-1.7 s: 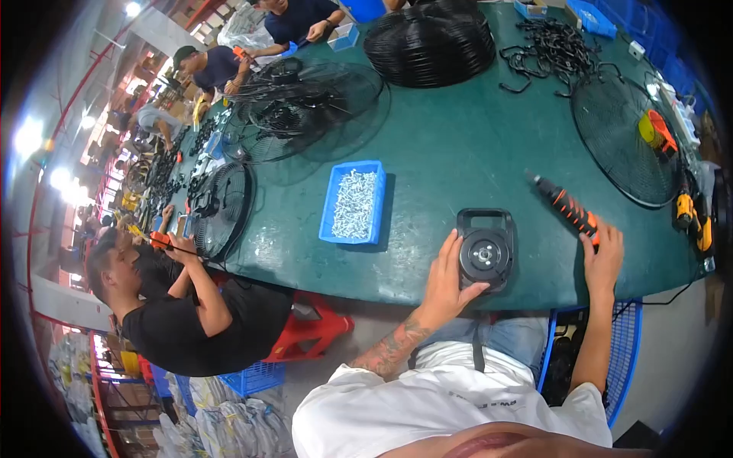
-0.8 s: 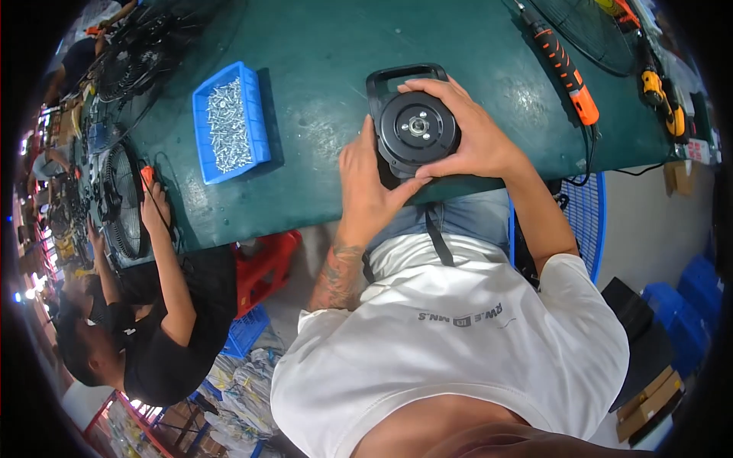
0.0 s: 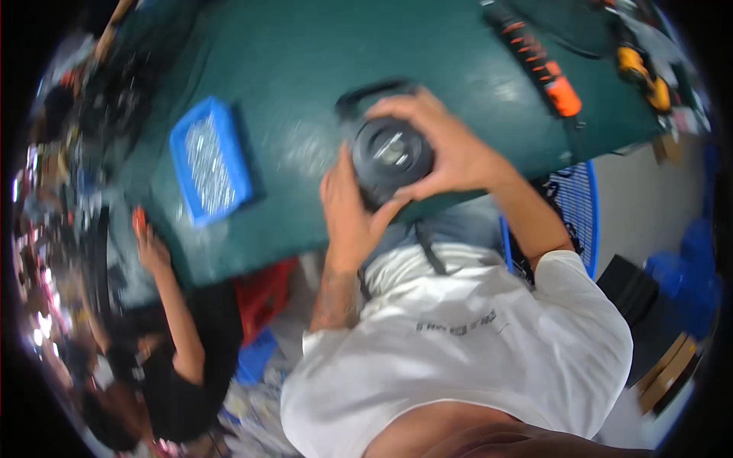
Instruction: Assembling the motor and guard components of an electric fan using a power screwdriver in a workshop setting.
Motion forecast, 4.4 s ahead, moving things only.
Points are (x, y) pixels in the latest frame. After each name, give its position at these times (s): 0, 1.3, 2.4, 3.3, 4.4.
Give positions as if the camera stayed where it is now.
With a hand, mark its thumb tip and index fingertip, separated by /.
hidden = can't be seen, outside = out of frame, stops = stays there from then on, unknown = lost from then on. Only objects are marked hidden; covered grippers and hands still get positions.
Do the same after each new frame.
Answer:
round black wire fan guard: (567, 17) hidden (401, 172) (430, 147) (406, 161)
left hand: (402, 196)/(343, 144) (388, 175)/(322, 141) (199, 209)/(265, 156) (250, 226)/(249, 179) (273, 239)/(257, 190)

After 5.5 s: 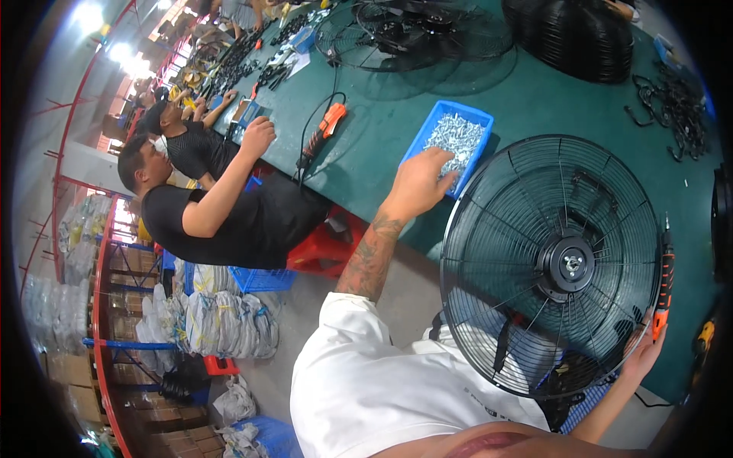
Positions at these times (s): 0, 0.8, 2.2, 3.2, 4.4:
orange and black power screwdriver: (664, 289) (664, 289) (664, 289) (675, 317) hidden
small bunch of silver screws: hidden (452, 143) (420, 141) (416, 144) (609, 317)
left hand: (452, 176)/(451, 160) (457, 165)/(465, 148) (411, 123)/(421, 138) (410, 126)/(415, 136) (584, 340)/(581, 324)
right hand: (665, 326)/(653, 309) (664, 310)/(654, 304) (667, 311)/(655, 306) (678, 356)/(677, 342) unknown

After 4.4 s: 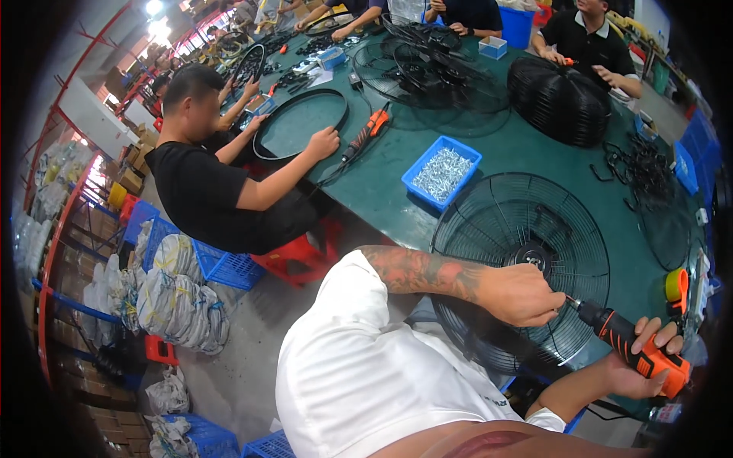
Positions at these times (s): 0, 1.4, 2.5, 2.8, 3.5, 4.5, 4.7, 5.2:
orange and black power screwdriver: (632, 343) (628, 323) (636, 273) (605, 251) (605, 235) stops
round black wire fan guard: (522, 269) (522, 269) (519, 276) (507, 280) (515, 275) (518, 266) stops
small bunch of silver screws: (566, 298) (539, 299) (424, 188) (419, 212) (422, 213) (426, 223) (413, 217) (383, 205)
left hand: (546, 317)/(542, 305) (532, 306)/(525, 292) (448, 192)/(442, 173) (438, 219)/(438, 196) (437, 220)/(442, 195) (442, 224)/(447, 200) (442, 222)/(447, 200) (380, 190)/(389, 185)
right hand: (662, 375)/(666, 345) (660, 344)/(656, 313) (660, 264)/(660, 246) (629, 226)/(629, 225) (593, 216)/(604, 204) (589, 232)/(580, 218) (590, 229)/(583, 213) (593, 230)/(585, 214)

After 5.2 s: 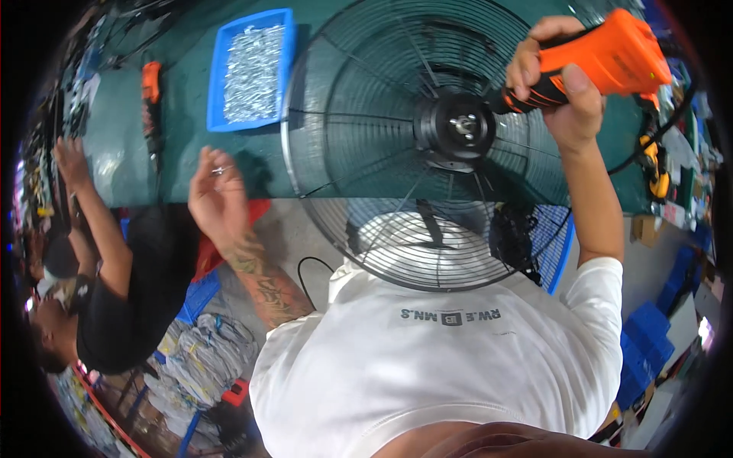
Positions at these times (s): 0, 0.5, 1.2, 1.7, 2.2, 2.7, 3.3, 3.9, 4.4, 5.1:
orange and black power screwdriver: (586, 66) (576, 82) (635, 125) (645, 153) (648, 169) (641, 184) (637, 174) (613, 68) (564, 26) (510, 30)
round black wire fan guard: (435, 135) (435, 135) (435, 135) (435, 135) (435, 135) (435, 135) (435, 135) (435, 135) (427, 132) (410, 137)
small bunch of silver screws: (219, 171) (283, 136) (470, 147) (488, 153) (502, 163) (488, 168) (491, 173) hidden hidden hidden
left hand: (201, 163)/(207, 143) (278, 106)/(308, 99) (472, 127)/(485, 149) (484, 163)/(485, 154) (496, 174)/(484, 160) (489, 188)/(458, 173) (494, 197)/(460, 182) (312, 154)/(285, 133) (308, 157)/(297, 122) (299, 151)/(288, 117)
right hand: (570, 73)/(532, 32) (567, 92)/(536, 49) (690, 139)/(656, 76) (697, 181)/(668, 110) (698, 199)/(673, 123) (705, 226)/(688, 138) (705, 211)/(682, 122) unknown

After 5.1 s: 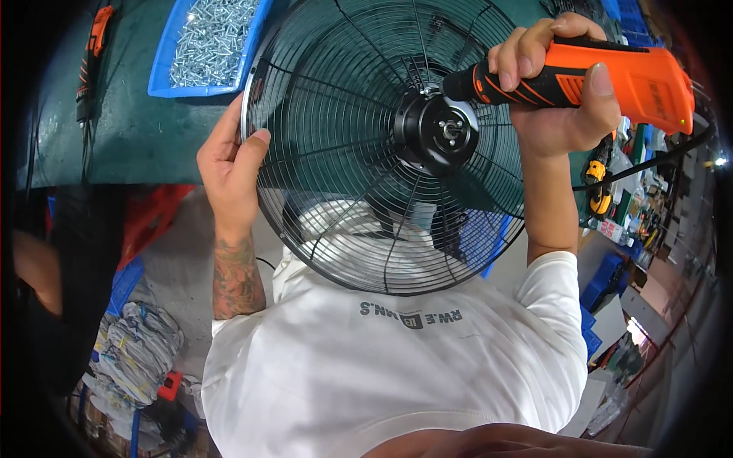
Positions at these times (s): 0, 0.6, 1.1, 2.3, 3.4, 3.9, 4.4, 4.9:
orange and black power screwdriver: (573, 82) (572, 81) (571, 78) (671, 166) (660, 304) (649, 266) (582, 162) (571, 185)
round black wire fan guard: (399, 137) (400, 137) (401, 138) (421, 147) stops
small bunch of silver screws: hidden hidden hidden (423, 140) (459, 192) (210, 152) (195, 171) (198, 153)
left hand: (261, 133)/(253, 90) (263, 128)/(257, 84) (261, 126)/(254, 81) (417, 143)/(429, 123) (457, 211)/(448, 194) (236, 141)/(227, 85) (186, 146)/(189, 108) (186, 136)/(197, 108)
right hand: (617, 89)/(562, 17) (613, 98)/(551, 21) (605, 104)/(540, 32) (702, 194)/(677, 104) (666, 337)/(674, 263) (651, 290)/(648, 182) (525, 177)/(491, 104) (509, 228)/(478, 137)

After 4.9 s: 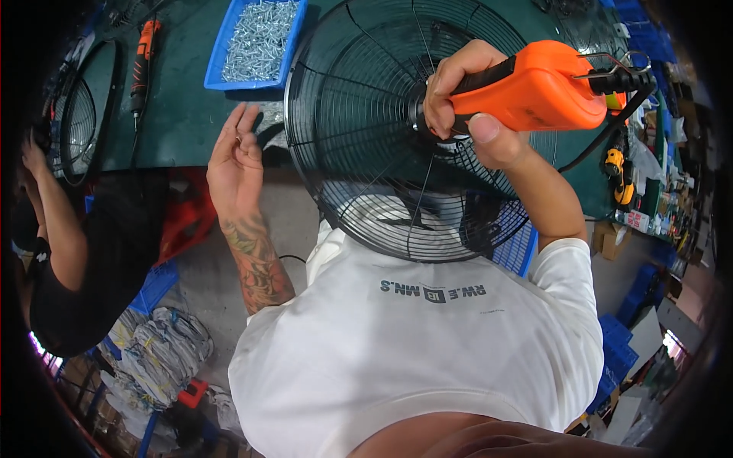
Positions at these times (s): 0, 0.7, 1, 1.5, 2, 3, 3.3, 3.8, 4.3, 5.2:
orange and black power screwdriver: (521, 92) (548, 77) (621, 187) (606, 187) (613, 172) (572, 155) (571, 151) (640, 126) (587, 88) (566, 53)
round black wire fan guard: (419, 126) (419, 126) (419, 126) (419, 126) (435, 128) (426, 127) (429, 127) (437, 115) (415, 117) (416, 116)
small bunch of silver screws: (239, 140) (382, 123) (415, 147) (422, 154) hidden hidden hidden hidden hidden hidden
left hand: (230, 123)/(240, 104) (391, 135)/(393, 124) (421, 155)/(416, 141) (422, 164)/(420, 152) (343, 105)/(310, 71) (298, 99)/(304, 87) (301, 98)/(304, 84) (316, 78)/(314, 58) (310, 73)/(304, 54) (310, 68)/(307, 51)
right hand: (470, 124)/(444, 79) (510, 99)/(450, 49) (677, 263)/(673, 171) (650, 266)/(628, 158) (645, 220)/(616, 129) (582, 200)/(541, 123) (576, 183)/(526, 120) (665, 158)/(642, 84) (574, 71)/(560, 65) (544, 53)/(569, 40)

